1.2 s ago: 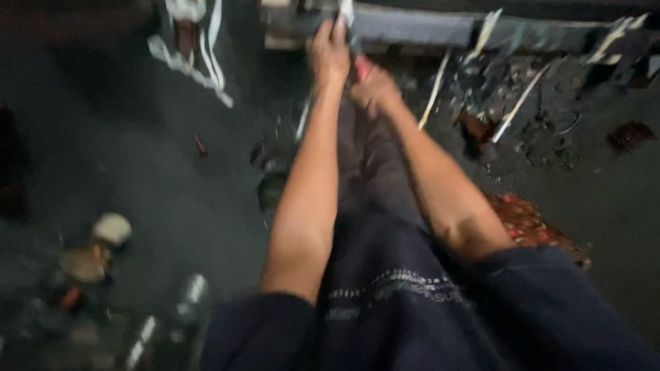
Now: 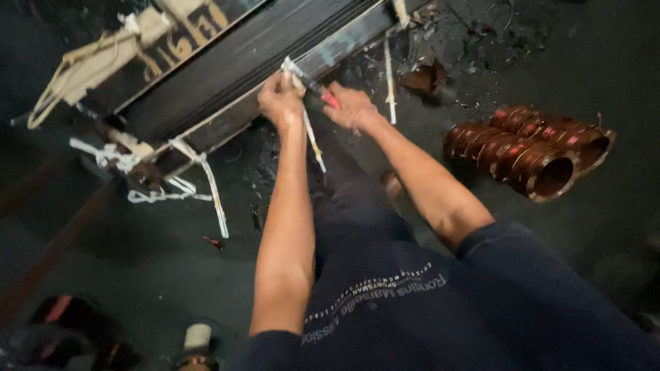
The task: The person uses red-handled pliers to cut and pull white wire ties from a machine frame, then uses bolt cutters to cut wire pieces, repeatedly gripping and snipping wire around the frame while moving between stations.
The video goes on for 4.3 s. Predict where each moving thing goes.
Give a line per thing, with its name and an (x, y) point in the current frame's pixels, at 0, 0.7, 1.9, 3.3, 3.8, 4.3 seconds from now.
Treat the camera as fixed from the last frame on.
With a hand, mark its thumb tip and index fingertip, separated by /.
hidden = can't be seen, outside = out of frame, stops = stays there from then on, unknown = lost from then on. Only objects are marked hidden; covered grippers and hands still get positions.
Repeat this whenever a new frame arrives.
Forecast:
red-handled pliers: (324, 93) (383, 64) (396, 146) (393, 174) (390, 185) (380, 228)
bolt cutters with red grips: hidden outside outside outside (345, 108) (260, 177)
left hand: (287, 63)/(289, 67) (308, 79)/(306, 75) outside outside (355, 148)/(345, 157) (241, 227)/(301, 163)
right hand: (319, 106)/(327, 88) (368, 52)/(367, 51) (384, 143)/(382, 152) (382, 166)/(378, 176) (373, 199)/(368, 181) (370, 227)/(371, 222)

